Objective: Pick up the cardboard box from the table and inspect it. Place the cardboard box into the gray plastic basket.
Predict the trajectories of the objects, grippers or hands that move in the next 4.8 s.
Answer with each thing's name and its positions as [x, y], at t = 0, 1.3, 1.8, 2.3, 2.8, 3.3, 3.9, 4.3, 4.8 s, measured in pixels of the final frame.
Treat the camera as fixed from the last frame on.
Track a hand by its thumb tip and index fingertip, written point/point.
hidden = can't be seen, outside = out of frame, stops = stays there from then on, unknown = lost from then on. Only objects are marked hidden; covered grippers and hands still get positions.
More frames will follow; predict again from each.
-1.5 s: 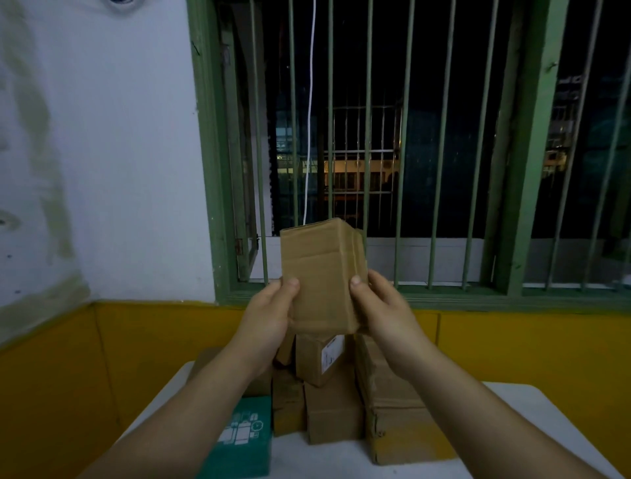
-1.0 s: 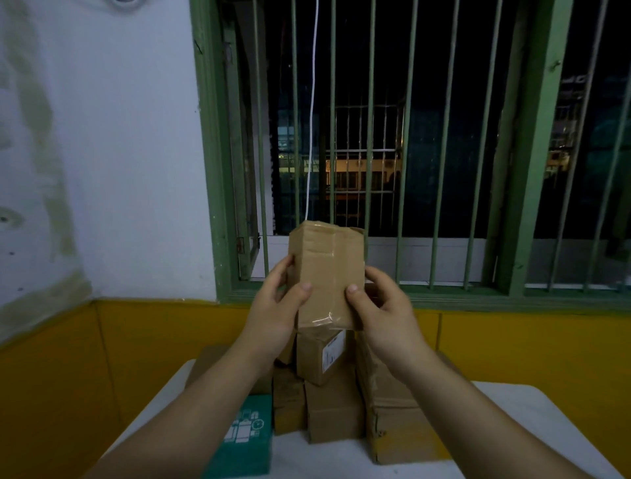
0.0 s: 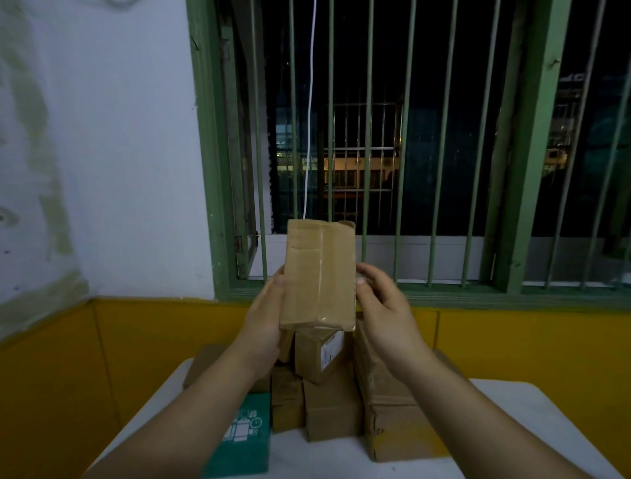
small cardboard box with yellow-marked label: [319, 275] [329, 269] [353, 295] [587, 347] outside outside outside outside outside
left hand: [283, 272]/[306, 270] [290, 271]/[306, 260] [315, 294]/[327, 285] [515, 338]/[523, 327] outside outside outside outside outside
right hand: [354, 274]/[351, 255] [368, 268]/[354, 255] [390, 300]/[376, 281] outside outside outside outside outside outside

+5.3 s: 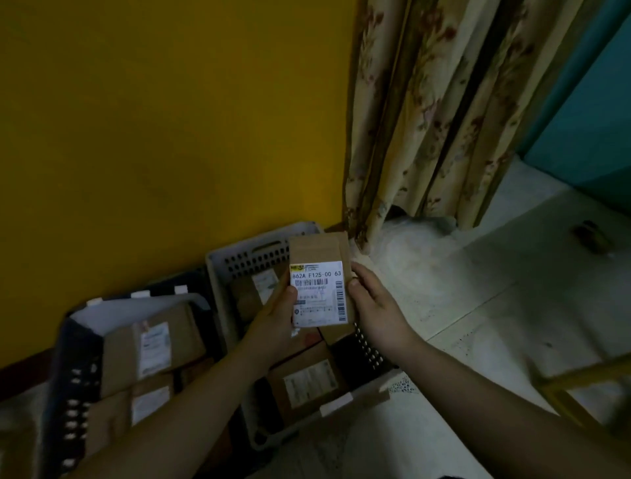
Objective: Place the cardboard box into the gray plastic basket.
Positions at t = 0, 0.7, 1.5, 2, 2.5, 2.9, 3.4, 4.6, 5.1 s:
small cardboard box with yellow-marked label: [320, 279] [322, 323] [346, 351] [347, 356] [346, 355] [343, 355] [343, 360] [346, 362] [348, 362]
left hand: [296, 284]/[305, 265] [306, 327]/[310, 318] [313, 343]/[312, 335] [323, 370]/[315, 340] [318, 393]/[312, 365] [311, 394]/[306, 370] [308, 391]/[309, 358] [300, 394]/[297, 355] [311, 393]/[310, 354]
right hand: [350, 277]/[342, 258] [338, 322]/[331, 313] [338, 357]/[346, 325] [340, 366]/[348, 330] [340, 365]/[347, 332] [338, 361]/[341, 332] [350, 370]/[336, 339] [350, 370]/[335, 331] [346, 374]/[328, 337]

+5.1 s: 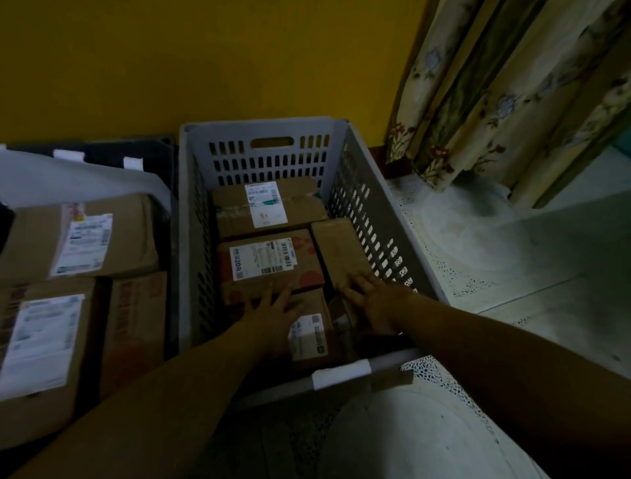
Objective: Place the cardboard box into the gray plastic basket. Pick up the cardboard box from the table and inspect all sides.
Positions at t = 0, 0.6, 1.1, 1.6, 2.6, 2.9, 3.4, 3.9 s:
left hand: [298, 351]/[305, 299] [283, 349]/[301, 305] [285, 349]/[300, 302] [289, 348]/[288, 289] unknown
right hand: [354, 335]/[337, 280] [354, 326]/[341, 274] [339, 328]/[334, 270] [338, 325]/[332, 267] unknown

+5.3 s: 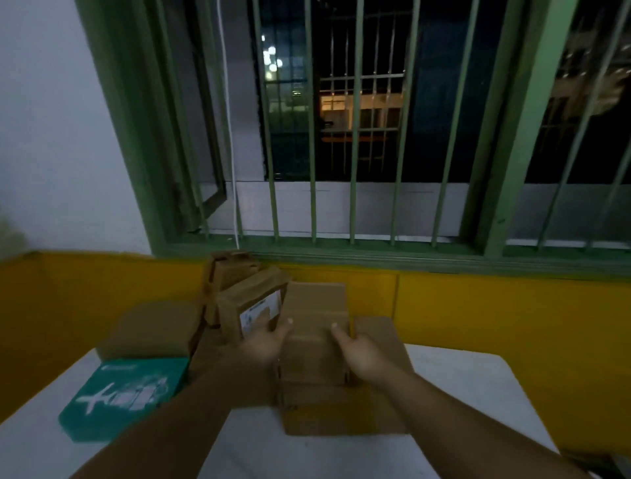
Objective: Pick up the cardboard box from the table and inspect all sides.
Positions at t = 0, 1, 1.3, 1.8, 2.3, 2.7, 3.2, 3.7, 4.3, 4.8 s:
cardboard box with blue-marked label and hole: [314, 332] [362, 175] [363, 161] [390, 190] [371, 204] [383, 199] [376, 200] [377, 205] [378, 218] [380, 214]
left hand: [293, 311]/[271, 303] [330, 226]/[317, 194] [316, 199]/[311, 188] [336, 214]/[337, 203] [332, 208]/[343, 201] [329, 199]/[339, 190] [316, 200]/[339, 199] [313, 198]/[342, 198] [322, 210]/[338, 216] [309, 201]/[342, 208]
right hand: [330, 323]/[339, 322] [391, 227]/[403, 192] [420, 199]/[415, 177] [399, 216]/[441, 172] [388, 222]/[415, 187] [416, 224]/[426, 195] [444, 208]/[441, 187] [447, 215]/[435, 197] [434, 221]/[425, 236] [454, 211]/[425, 221]

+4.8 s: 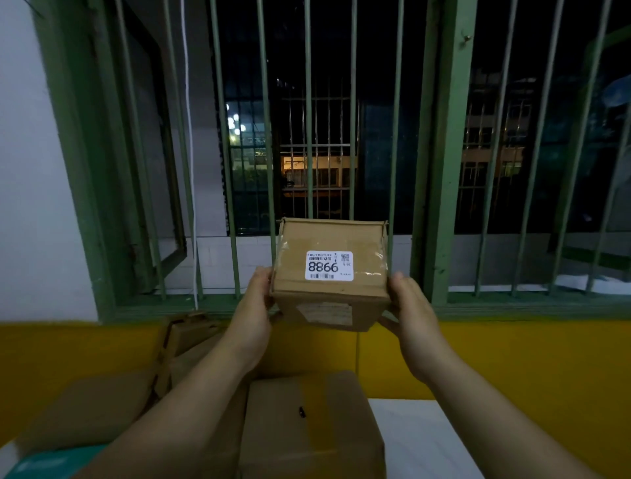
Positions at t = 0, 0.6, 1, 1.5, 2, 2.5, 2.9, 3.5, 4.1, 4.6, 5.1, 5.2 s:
cardboard box with blue-marked label and hole: [330, 274] [328, 295] [334, 300] [333, 312] [326, 281] [330, 282] [326, 282] [335, 290] [327, 288] [320, 287] [338, 296] [337, 296]
left hand: [265, 266]/[295, 270] [284, 279]/[283, 279] [288, 277]/[297, 267] [252, 268]/[286, 284] [281, 294]/[274, 284] [299, 280]/[310, 274] [273, 274]/[304, 282] [286, 283]/[289, 271] [265, 281]/[298, 286] [270, 286]/[295, 290] [310, 292]/[312, 275] [309, 293]/[307, 271]
right hand: [389, 271]/[367, 279] [377, 280]/[381, 276] [380, 279]/[368, 272] [402, 269]/[371, 286] [372, 284]/[379, 267] [356, 295]/[360, 269] [377, 282]/[362, 267] [370, 292]/[372, 279] [385, 281]/[369, 266] [371, 282]/[377, 263] [360, 296]/[367, 274] [360, 294]/[366, 270]

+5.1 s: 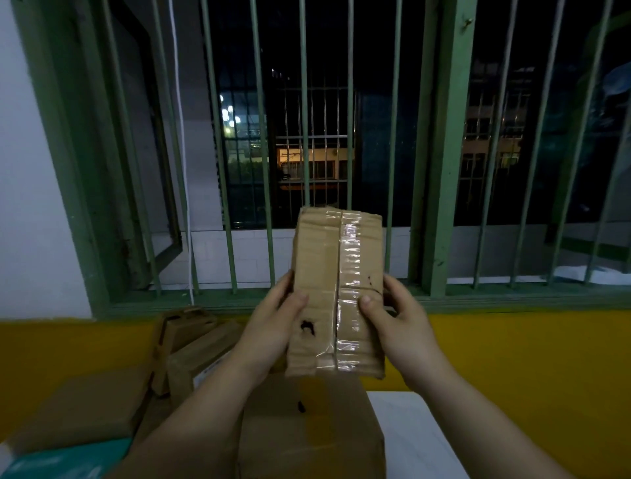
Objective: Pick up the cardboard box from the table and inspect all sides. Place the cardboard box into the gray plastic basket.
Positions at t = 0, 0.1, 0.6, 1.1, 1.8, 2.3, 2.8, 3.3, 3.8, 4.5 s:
cardboard box with blue-marked label and hole: [337, 291] [336, 291] [330, 291] [325, 292] [342, 286] [336, 288] [349, 303] [528, 366] outside outside
left hand: [307, 288]/[310, 270] [307, 289]/[304, 266] [284, 282]/[304, 275] [291, 295]/[305, 287] [288, 291]/[310, 288] [269, 281]/[311, 293] [286, 292]/[320, 303] [450, 340]/[479, 351] outside outside
right hand: [359, 291]/[367, 268] [360, 289]/[366, 264] [373, 288]/[362, 269] [363, 288]/[369, 270] [385, 285]/[377, 265] [400, 288]/[381, 272] [410, 306]/[396, 286] outside/[605, 353] outside outside

